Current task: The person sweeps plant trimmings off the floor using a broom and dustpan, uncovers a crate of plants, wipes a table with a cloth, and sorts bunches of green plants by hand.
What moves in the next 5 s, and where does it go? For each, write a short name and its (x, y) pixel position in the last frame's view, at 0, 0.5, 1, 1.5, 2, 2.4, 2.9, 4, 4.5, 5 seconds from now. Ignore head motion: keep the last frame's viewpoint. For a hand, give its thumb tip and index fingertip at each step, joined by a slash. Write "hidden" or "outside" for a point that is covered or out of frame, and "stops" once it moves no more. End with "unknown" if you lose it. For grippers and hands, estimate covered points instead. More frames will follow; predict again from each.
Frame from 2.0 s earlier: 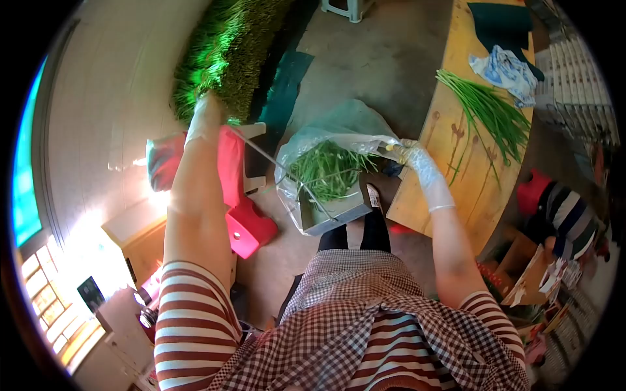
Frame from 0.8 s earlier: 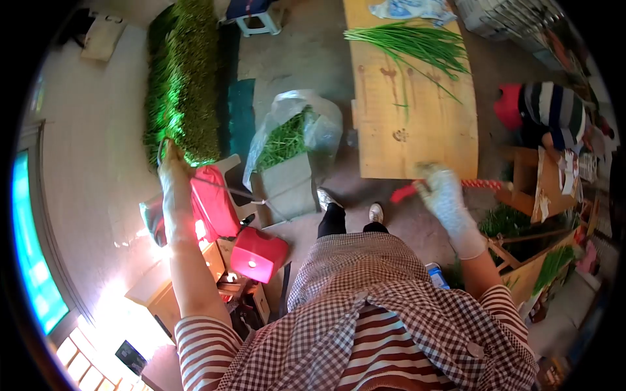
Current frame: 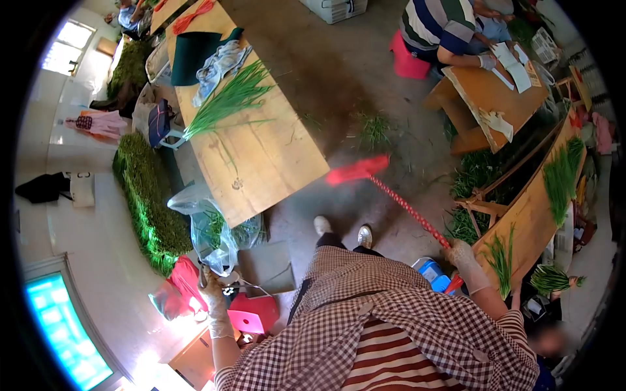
long-handled metal dustpan: (266, 267) (295, 221) (313, 196) (330, 191) (329, 190) (329, 191) (328, 185) (316, 197) (339, 176) (343, 172)
red broom with dotted handle: (393, 195) (337, 82) (325, 81) (354, 87) (316, 108) (390, 89) (356, 50) (369, 129) (417, 127) (400, 177)
pile of green plant trimmings: (374, 131) (374, 131) (374, 131) (374, 131) (374, 131) (369, 129) (381, 147) (381, 147) (381, 147) (377, 154)
left hand: (205, 266)/(213, 273) (239, 248)/(245, 251) (260, 229)/(269, 233) (272, 234)/(277, 237) (277, 228)/(286, 233) (268, 234)/(275, 236) (277, 229)/(283, 234) (311, 230)/(311, 234) (342, 197)/(339, 197) (364, 177)/(362, 179)
right hand: (441, 249)/(446, 244) (376, 124)/(378, 125) (361, 99)/(361, 99) (413, 103)/(409, 99) (361, 109)/(365, 108) (439, 68)/(447, 66) (371, 68)/(375, 76) (419, 153)/(426, 154) (449, 181)/(453, 183) (427, 242)/(429, 238)

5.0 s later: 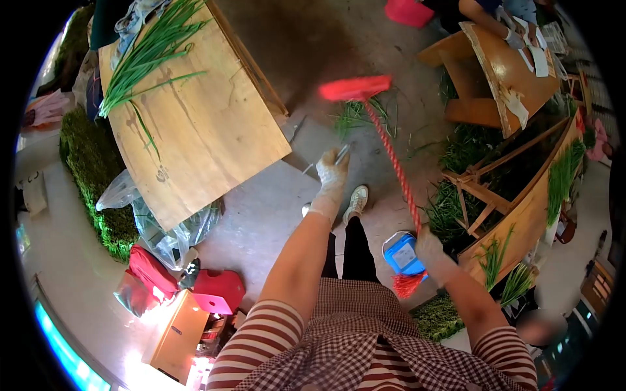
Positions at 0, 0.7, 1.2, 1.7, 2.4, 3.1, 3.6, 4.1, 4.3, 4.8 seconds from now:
long-handled metal dustpan: (313, 145) (324, 158) (314, 170) (295, 177) (282, 240) (274, 256) (260, 262) (247, 317) (245, 329) (240, 310)
red broom with dotted handle: (388, 147) (428, 178) (369, 219) (363, 190) (351, 213) (396, 224) (315, 300) (276, 271) (304, 281) (319, 298)
pile of green plant trimmings: (362, 115) (348, 157) (321, 181) (302, 180) (289, 245) (284, 261) (265, 267) (254, 321) (251, 333) (244, 314)
left hand: (344, 153)/(341, 157) (333, 184)/(330, 183) (319, 199)/(316, 201) (305, 194)/(300, 196) (283, 266)/(283, 272) (277, 269)/(275, 267) (270, 282)/(268, 279) (253, 342)/(254, 343) (251, 350)/(252, 353) (249, 323)/(249, 321)
right hand: (420, 243)/(423, 236) (425, 269)/(428, 268) (408, 318)/(415, 308) (395, 277)/(398, 274) (399, 287)/(406, 276) (394, 277)/(392, 284) (347, 367)/(353, 364) (325, 308)/(328, 302) (371, 322)/(367, 316) (332, 328)/(335, 335)

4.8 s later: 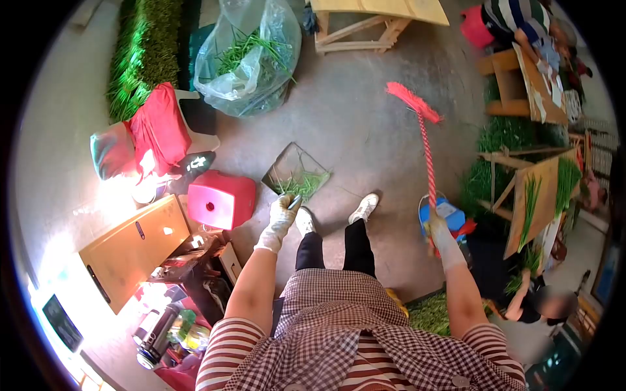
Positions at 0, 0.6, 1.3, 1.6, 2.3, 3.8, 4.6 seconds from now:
long-handled metal dustpan: (296, 174) (294, 177) (289, 192) (290, 202) (281, 242) (207, 179) (188, 25)
red broom with dotted handle: (427, 156) (375, 222) (350, 239) (367, 158) (357, 245) (406, 72) (298, 21)
pile of green plant trimmings: (298, 184) (299, 188) (294, 199) (295, 209) (287, 250) (228, 173) (196, 9)
left hand: (300, 199)/(296, 200) (284, 207)/(283, 200) (290, 216)/(287, 216) (287, 239)/(283, 243) (291, 265)/(290, 267) (148, 256)/(164, 252) (89, 67)/(92, 67)
right hand: (427, 210)/(425, 226) (397, 304)/(389, 314) (397, 313)/(389, 332) (403, 233)/(406, 250) (416, 305)/(421, 318) outside/(437, 3) (191, 54)/(196, 50)

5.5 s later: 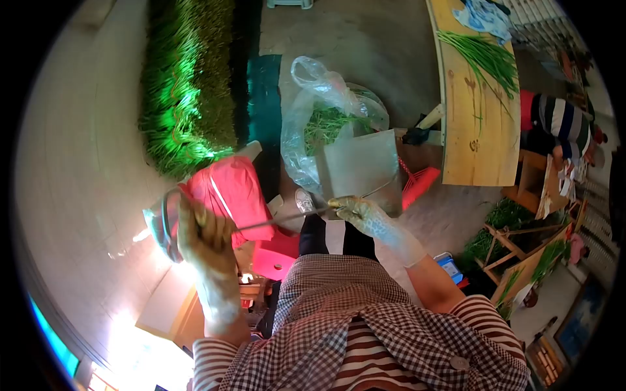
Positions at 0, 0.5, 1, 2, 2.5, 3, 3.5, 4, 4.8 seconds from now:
long-handled metal dustpan: (360, 174) (360, 145) (386, 197) (424, 294) (397, 264) (372, 238) (400, 303) (411, 334) (399, 341)
red broom with dotted handle: (416, 182) (401, 156) (388, 191) (364, 243) (364, 243) (359, 236) (393, 322) (357, 370) (371, 378)
left hand: (178, 196)/(195, 216) (262, 201)/(282, 229) unknown
right hand: (341, 209)/(337, 204) (389, 152)/(393, 148) unknown

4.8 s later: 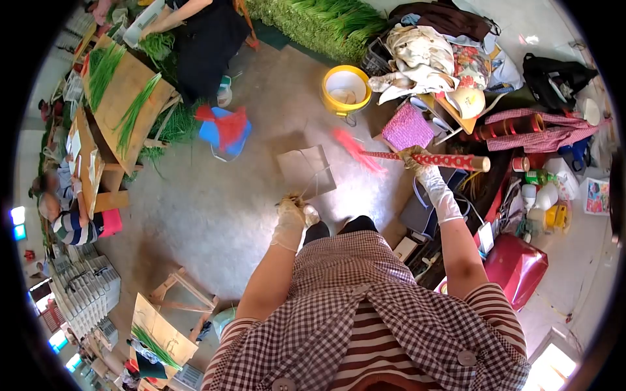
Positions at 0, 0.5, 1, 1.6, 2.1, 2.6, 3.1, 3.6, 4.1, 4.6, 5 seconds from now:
red broom with dotted handle: (401, 157) (391, 106) (354, 142) stops
clear plastic bag of trimmings: (224, 321) (224, 321) (224, 321) (224, 321) (224, 321) (224, 321) (243, 341) (246, 341) (253, 336) (243, 350) (237, 366)
stray green leaf: (250, 291) (250, 291) (250, 291) (250, 291) (250, 291) (250, 291) (250, 291) (250, 291) (244, 314) hidden hidden
left hand: (285, 192)/(290, 193) (329, 151)/(327, 154) (326, 159)/(320, 159) (312, 307)/(313, 304) (303, 357)/(303, 355) (240, 375)/(239, 384) (256, 352)/(250, 349) (266, 359)/(263, 358) (264, 357)/(258, 353) (258, 372)/(258, 372) (239, 387)/(233, 386)
right hand: (401, 155)/(404, 156) (402, 79)/(403, 83) (418, 63)/(415, 68) (342, 190)/(343, 191) (237, 302)/(237, 296) (225, 325)/(223, 320) (232, 333)/(233, 330) (230, 337)/(230, 336) (235, 310)/(236, 310) (248, 361)/(242, 359) (226, 379)/(229, 380)

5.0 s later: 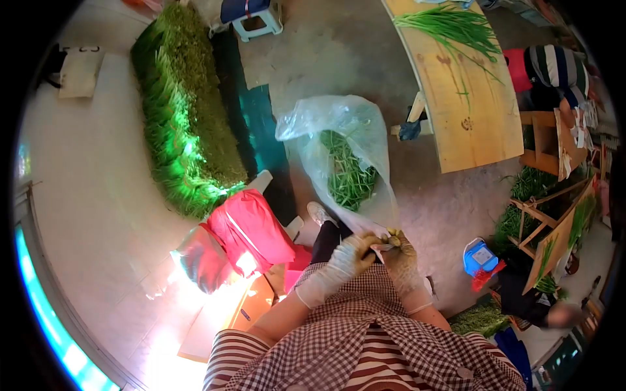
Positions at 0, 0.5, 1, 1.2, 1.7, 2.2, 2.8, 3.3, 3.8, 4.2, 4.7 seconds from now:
clear plastic bag of trimmings: (342, 161) (352, 168) (348, 155) (366, 158) (368, 132) (359, 120) (347, 133) (348, 141) (354, 144) (371, 134) (371, 134)
left hand: (372, 253)/(380, 238) (314, 164)/(282, 154) (288, 55)/(296, 55) (321, 40)/(330, 36) (434, 18)/(443, 14) (388, 14)/(381, 20) (391, 4)/(384, 8) (389, 21)/(386, 25) (308, 15)/(313, 6) (196, 24)/(196, 25) (201, 6)/(200, 7)
right hand: (400, 233)/(391, 233) (448, 223)/(438, 215) (423, 171)/(411, 181) (451, 195)/(442, 187) (460, 209)/(450, 200) (397, 158)/(396, 158) (356, 187)/(356, 174) (364, 85)/(366, 81) (378, 91)/(391, 85) (340, 89)/(346, 99) outside

